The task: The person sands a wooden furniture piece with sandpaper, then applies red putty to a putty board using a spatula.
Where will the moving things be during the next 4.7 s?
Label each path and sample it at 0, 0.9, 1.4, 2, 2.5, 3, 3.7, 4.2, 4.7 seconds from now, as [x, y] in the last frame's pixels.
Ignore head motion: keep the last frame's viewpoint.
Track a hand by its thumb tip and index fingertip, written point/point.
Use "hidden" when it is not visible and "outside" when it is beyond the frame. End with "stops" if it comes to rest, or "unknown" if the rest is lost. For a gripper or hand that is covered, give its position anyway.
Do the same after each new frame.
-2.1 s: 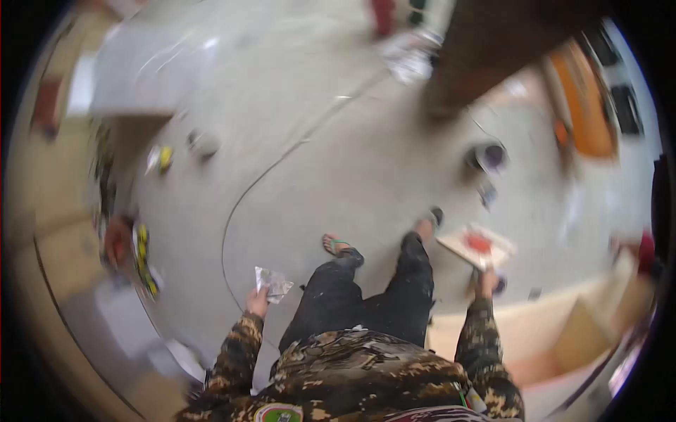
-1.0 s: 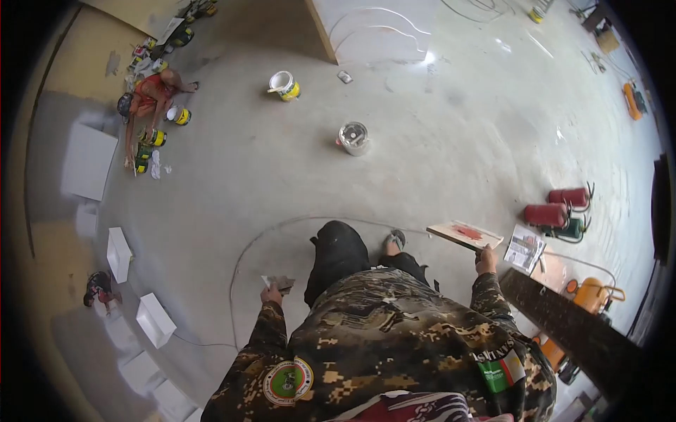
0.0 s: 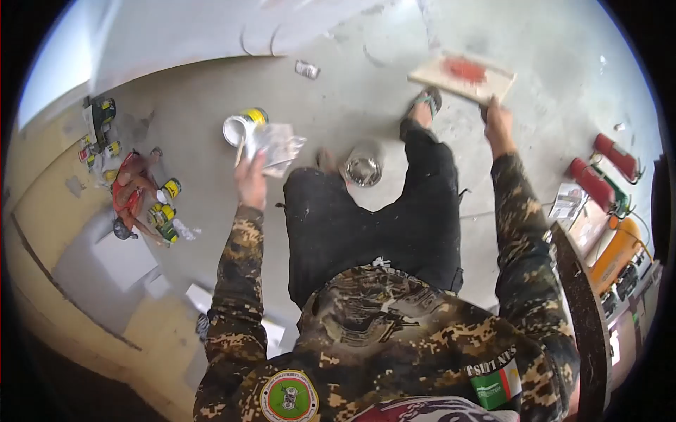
wooden board with red putty: [463, 77] [449, 51] [407, 76] stops
larger metal putty scraper: [275, 148] [350, 66] [325, 83] [322, 97] [334, 90] [345, 109] [465, 145] [485, 176] [385, 214]
smaller metal putty scraper: hidden hidden hidden hidden [309, 94] [321, 110] [391, 82] [442, 103] [363, 116]
left hand: [258, 153]/[264, 151] [344, 65]/[346, 69] [320, 85]/[318, 86] [309, 105]/[316, 98] [317, 109]/[307, 110] [322, 108]/[314, 114] [389, 88]/[391, 60] [441, 95]/[452, 93] [344, 138]/[354, 123]
right hand: [492, 95]/[484, 104] [478, 75]/[471, 81] [421, 72]/[423, 51] [335, 106]/[340, 78] [344, 100]/[355, 89] [351, 129]/[363, 115] [478, 155]/[484, 142] [488, 183]/[496, 173] [387, 225]/[384, 209]

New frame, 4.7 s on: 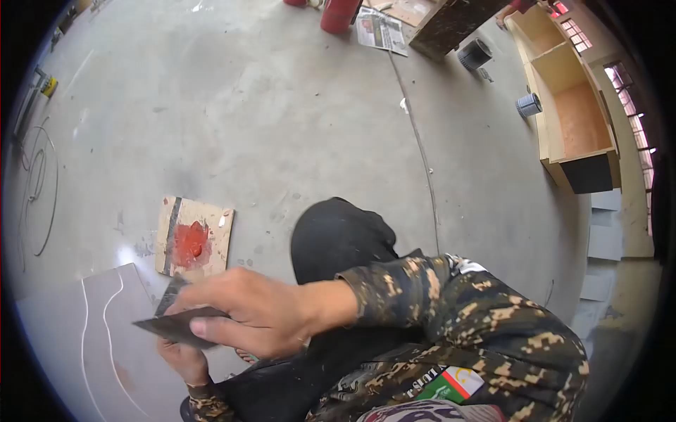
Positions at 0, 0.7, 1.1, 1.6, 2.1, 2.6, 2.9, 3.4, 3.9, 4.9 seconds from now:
larger metal putty scraper: [182, 325] [362, 258] [518, 159] [503, 42] outside hidden hidden hidden [511, 376] outside
smaller metal putty scraper: [171, 296] [313, 329] hidden hidden hidden hidden hidden hidden hidden hidden
dark open can of gray putty: [474, 55] [474, 55] [474, 55] [474, 55] [474, 55] [474, 55] [476, 61] [503, 94] [534, 156] [316, 134]
left hand: [191, 324]/[182, 307] [298, 329]/[301, 317] [551, 166]/[512, 177] [509, 42]/[496, 49] outside unknown
right hand: [202, 328]/[190, 322] [369, 251]/[357, 237] [530, 163]/[508, 151] [528, 86]/[520, 90] [538, 79]/[537, 85] [501, 44]/[497, 29] [502, 46]/[498, 30] [530, 76]/[526, 60] [551, 155]/[548, 122] [314, 141]/[289, 64]

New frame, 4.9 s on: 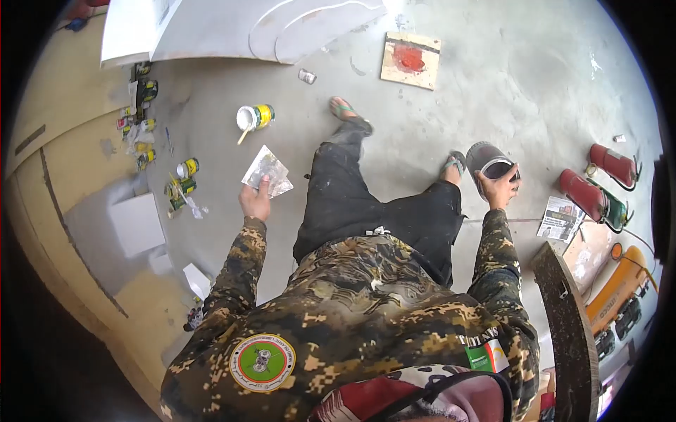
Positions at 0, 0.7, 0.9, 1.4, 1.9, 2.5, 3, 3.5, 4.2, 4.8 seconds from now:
larger metal putty scraper: [266, 172] [308, 52] [324, 69] [316, 70] [243, 152] [245, 157] hidden hidden [326, 51] [332, 38]
smaller metal putty scraper: hidden hidden hidden hidden hidden hidden hidden hidden [334, 64] [347, 59]
dark open can of gray putty: [490, 168] [432, 116] [433, 112] [430, 104] [424, 110] stops
left hand: [266, 176]/[262, 172] [304, 48]/[307, 48] [324, 66]/[322, 65] [309, 73]/[318, 54] [252, 145]/[254, 147] [246, 154]/[251, 157] [219, 143]/[224, 147] [212, 177]/[219, 180] [315, 49]/[315, 43] [317, 36]/[320, 34]
right hand: [480, 173]/[520, 165] [421, 107]/[459, 111] [423, 110]/[458, 107] [452, 102]/[473, 106] [300, 199]/[297, 200] [298, 151]/[300, 145] [298, 162]/[298, 163] [310, 215]/[312, 216] [332, 71]/[344, 57] [358, 65]/[352, 59]

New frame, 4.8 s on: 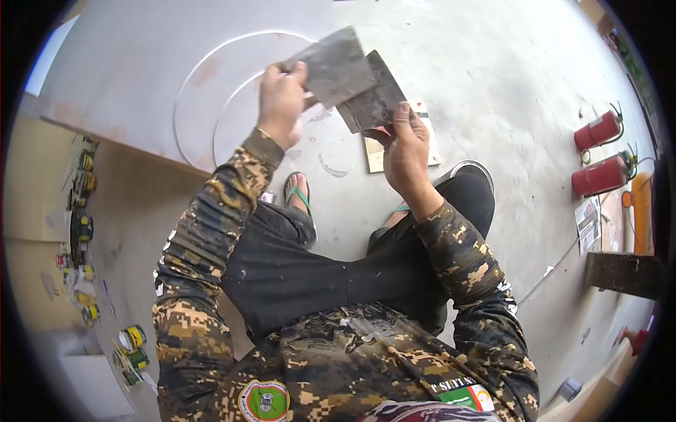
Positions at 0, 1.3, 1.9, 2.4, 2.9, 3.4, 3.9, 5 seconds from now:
larger metal putty scraper: [334, 68] [355, 95] [302, 67] [271, 70] [284, 94] [267, 111] [268, 113] [261, 114]
smaller metal putty scraper: [374, 98] [380, 101] [405, 102] [361, 112] [414, 114] [415, 137] [411, 135] [419, 123]
left hand: [307, 63]/[307, 65] [336, 83]/[353, 84] [293, 65]/[276, 41] [253, 50]/[259, 36] [277, 84]/[282, 72] [263, 105]/[261, 98] [263, 110]/[261, 101] [257, 105]/[249, 95]
right hand: [402, 101]/[380, 100] [372, 117]/[372, 117] [412, 117]/[422, 101] [385, 130]/[371, 118] [414, 115]/[416, 110] [418, 135]/[415, 123] [416, 126]/[423, 137] [428, 126]/[418, 119]

